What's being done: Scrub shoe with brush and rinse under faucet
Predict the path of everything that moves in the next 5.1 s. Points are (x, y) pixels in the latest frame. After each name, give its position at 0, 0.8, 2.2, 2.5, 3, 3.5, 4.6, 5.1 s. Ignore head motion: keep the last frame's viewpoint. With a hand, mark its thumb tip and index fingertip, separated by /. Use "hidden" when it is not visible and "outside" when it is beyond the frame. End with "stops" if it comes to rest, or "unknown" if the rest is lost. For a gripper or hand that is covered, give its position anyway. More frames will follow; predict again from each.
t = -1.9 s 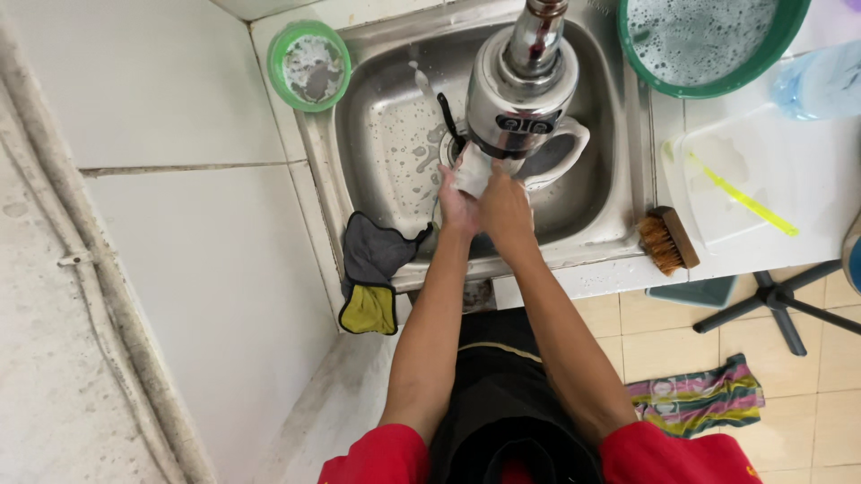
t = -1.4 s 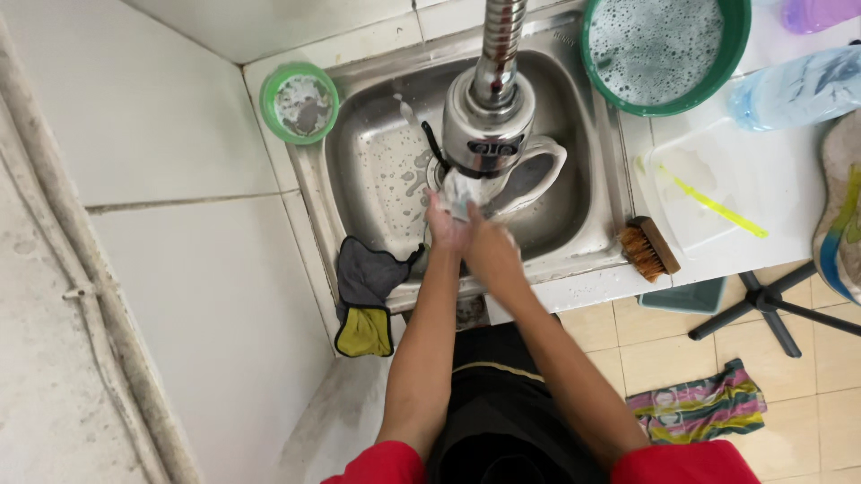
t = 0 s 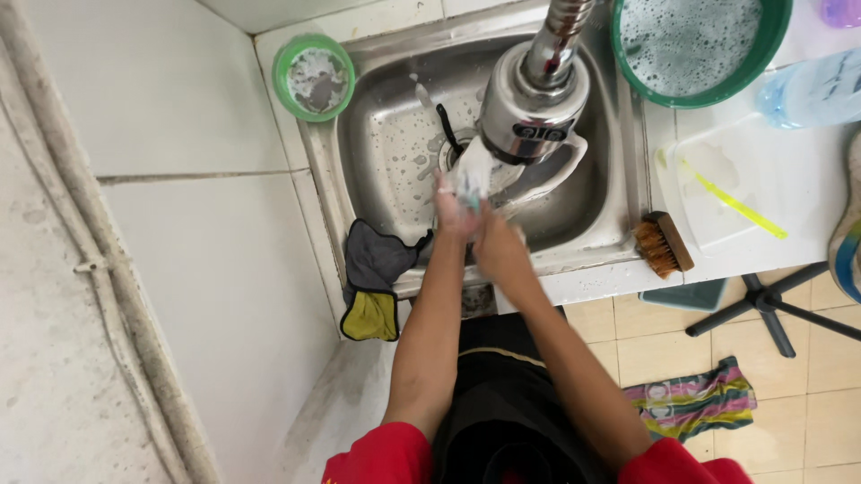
white sneaker: (509, 186) (505, 179) (508, 189) (508, 180) (505, 195) (508, 195) (501, 207) (489, 203)
light blue scrub brush: (474, 203) (481, 193) (476, 205) (478, 189) (475, 182) (480, 189) (477, 181) (485, 179)
left hand: (436, 165)/(470, 165) (435, 164)/(481, 156) (438, 165)/(475, 165) (456, 158)/(491, 159) (496, 207)/(474, 188) (491, 212)/(483, 182) (502, 205)/(484, 174) (495, 201)/(475, 170)
right hand: (474, 243)/(476, 212) (480, 248)/(480, 217) (483, 240)/(479, 210) (490, 221)/(486, 206) (491, 219)/(483, 194) (494, 220)/(485, 206) (499, 205)/(491, 194) (501, 230)/(498, 229)

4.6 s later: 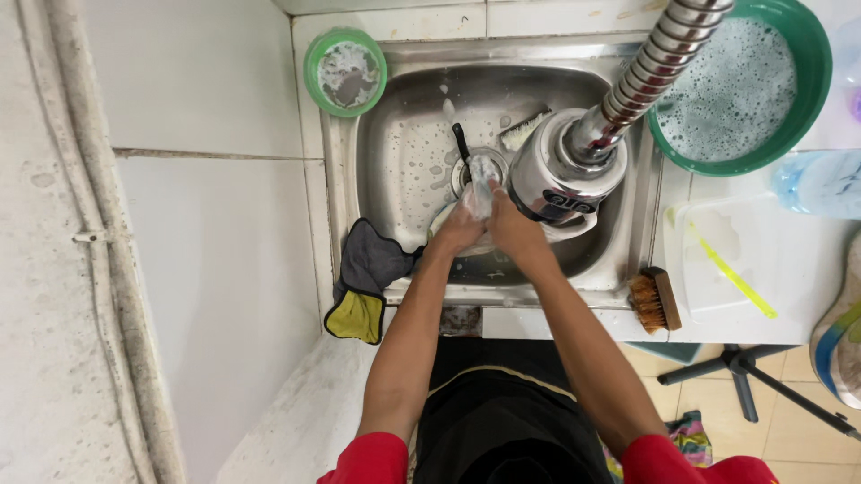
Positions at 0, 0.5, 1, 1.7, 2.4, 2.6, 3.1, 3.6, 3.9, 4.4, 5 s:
white sneaker: (504, 222) (493, 216) (495, 217) (513, 215) (510, 207) (507, 212) (512, 203) (509, 211) (506, 202) (498, 196) (493, 216)
light blue scrub brush: (486, 192) (495, 190) (486, 191) (503, 200) (524, 210) (532, 219) (464, 238) (463, 263) (494, 265) (446, 231) (411, 243)
left hand: (507, 220)/(494, 186) (500, 216)/(486, 179) (507, 223)/(494, 191) (492, 224)/(479, 193) (491, 227)/(475, 196) (486, 216)/(468, 195) (439, 188)/(451, 185) (457, 176)/(481, 171) (438, 184)/(457, 174) (409, 195)/(429, 184) (384, 213)/(393, 189)
right hand: (504, 220)/(498, 207) (501, 245)/(498, 243) (499, 240)/(497, 249) (507, 242)/(506, 232) (509, 231)/(506, 211) (518, 226)/(515, 212) (457, 251)/(451, 234) (464, 263)/(463, 246) (483, 254)/(482, 233) (441, 246)/(434, 224) (432, 229)/(430, 218)

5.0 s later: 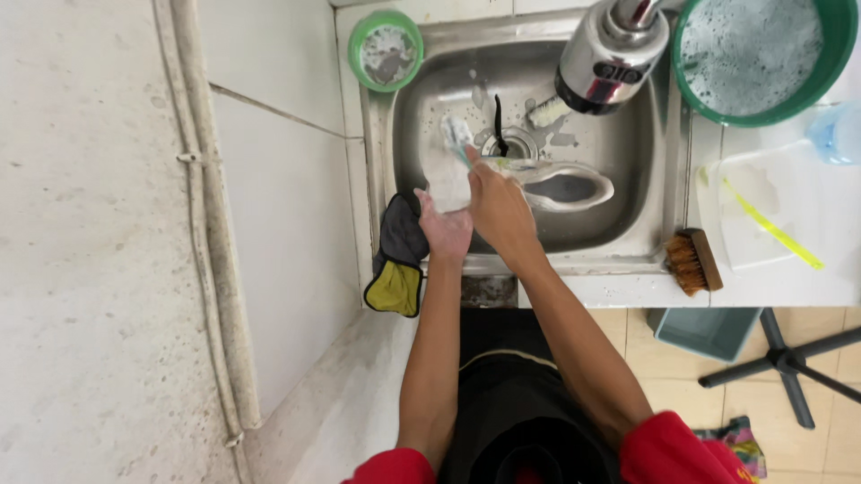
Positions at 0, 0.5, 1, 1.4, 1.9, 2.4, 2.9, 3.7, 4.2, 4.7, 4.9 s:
white sneaker: (525, 184) (506, 178) (506, 178) (511, 183) (513, 187) (513, 196) (510, 191) (509, 187) (516, 191) (504, 191) (516, 197)
light blue scrub brush: (465, 156) (463, 226) (622, 138) (668, 240) stops
left hand: (419, 183)/(428, 162) (411, 166)/(427, 149) (483, 158)/(464, 156) (522, 218)/(512, 159) (502, 173)/(500, 166) (518, 147)/(503, 149) (508, 145)/(502, 159) (511, 169)/(498, 146) (510, 148)/(503, 139) (594, 203)/(579, 179) (570, 163)/(559, 151)
right hand: (468, 191)/(465, 184) (469, 239)/(463, 229) (597, 174)/(607, 158) (557, 109)/(570, 77) (530, 22)/(547, 5) (493, 119)/(494, 155) (503, 144)/(494, 167) (528, 152)/(520, 177) (514, 153)/(507, 187) (532, 164)/(524, 190) (546, 143)/(532, 179)

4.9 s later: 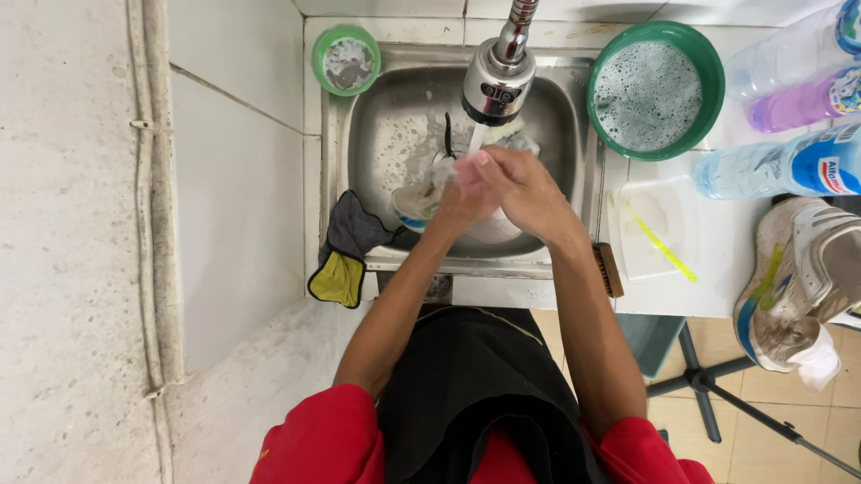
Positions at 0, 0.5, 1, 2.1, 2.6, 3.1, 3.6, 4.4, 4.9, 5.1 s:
white sneaker: (457, 208) (424, 163) (415, 152) (421, 149) (421, 149) (426, 153) (433, 145) stops
light blue scrub brush: (529, 151) (529, 151) (498, 171) (444, 238) (469, 220) (451, 203) (437, 170) (434, 178) stops
left hand: (508, 185)/(500, 174) (471, 221)/(450, 235) (466, 179)/(462, 208) (467, 166)/(470, 163) (444, 150)/(455, 165) (451, 216)/(428, 192) (453, 215)/(441, 204) (459, 202)/(446, 188) (462, 197)/(443, 177) (464, 197)/(456, 192)
right hand: (471, 157)/(461, 187) (456, 155)/(446, 194) (477, 199)/(479, 192) (424, 142)/(419, 167) (467, 191)/(470, 177) (489, 240)/(478, 224) (459, 220)/(454, 192) (447, 175)/(441, 157) (462, 209)/(465, 186) (447, 177)/(448, 155)

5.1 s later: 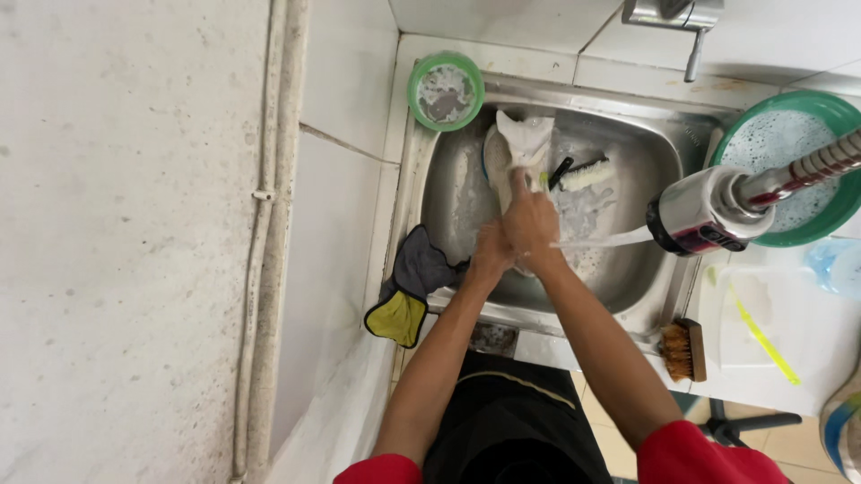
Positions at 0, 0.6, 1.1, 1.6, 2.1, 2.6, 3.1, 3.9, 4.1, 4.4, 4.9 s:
white sneaker: (518, 177) (528, 194) (526, 186) (532, 200) (537, 200) (531, 204) (556, 212) (544, 200) (543, 195) (549, 188) (553, 198)
light blue scrub brush: (521, 238) (516, 237) (503, 212) (501, 253) (506, 241) (514, 269) (517, 253) (515, 252) (501, 235) stops
left hand: (535, 237)/(526, 229) (533, 179)/(488, 154) (501, 175)/(484, 161) (508, 172)/(503, 155) (520, 188)/(511, 172) (509, 200)/(498, 191) (548, 193)/(552, 180) (514, 248)/(506, 194) (527, 243)/(491, 186) (516, 237)/(492, 190) (515, 232)/(504, 191)
right hand: (517, 210)/(520, 185) (524, 242)/(514, 226) (519, 248)/(508, 227) (511, 282)/(501, 257) (519, 264)/(512, 240) (520, 284)/(512, 260) (528, 271)/(515, 256) (536, 265)/(541, 273) (526, 252)/(531, 260) (529, 256)/(533, 261) (522, 253)/(529, 266)

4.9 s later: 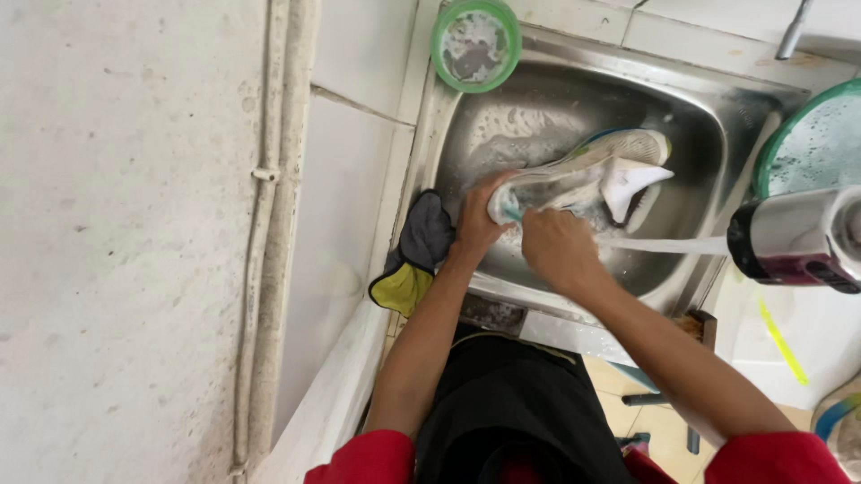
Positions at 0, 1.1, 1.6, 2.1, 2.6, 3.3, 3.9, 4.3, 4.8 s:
white sneaker: (579, 179) (559, 159) (566, 158) (561, 170) (566, 194) (590, 202) (513, 206) (514, 208) (539, 199)
light blue scrub brush: (515, 214) (513, 156) (531, 156) (528, 211) (557, 241) (606, 290) (550, 204) (594, 196) (584, 242)
left hand: (530, 211)/(523, 165) (506, 106)/(516, 84) (538, 104)/(535, 74) (537, 130)/(539, 110) (544, 161)/(554, 117) (578, 173)/(566, 191) (484, 191)/(466, 226) (490, 208)/(489, 224) (512, 159)/(492, 143)
right hand: (534, 233)/(539, 247) (541, 181)/(516, 160) (545, 200)/(536, 165) (541, 238)/(533, 206) (537, 244)/(538, 212) (612, 326)/(596, 299) (525, 216)/(541, 223) (576, 228)/(591, 225) (588, 280)/(591, 257)

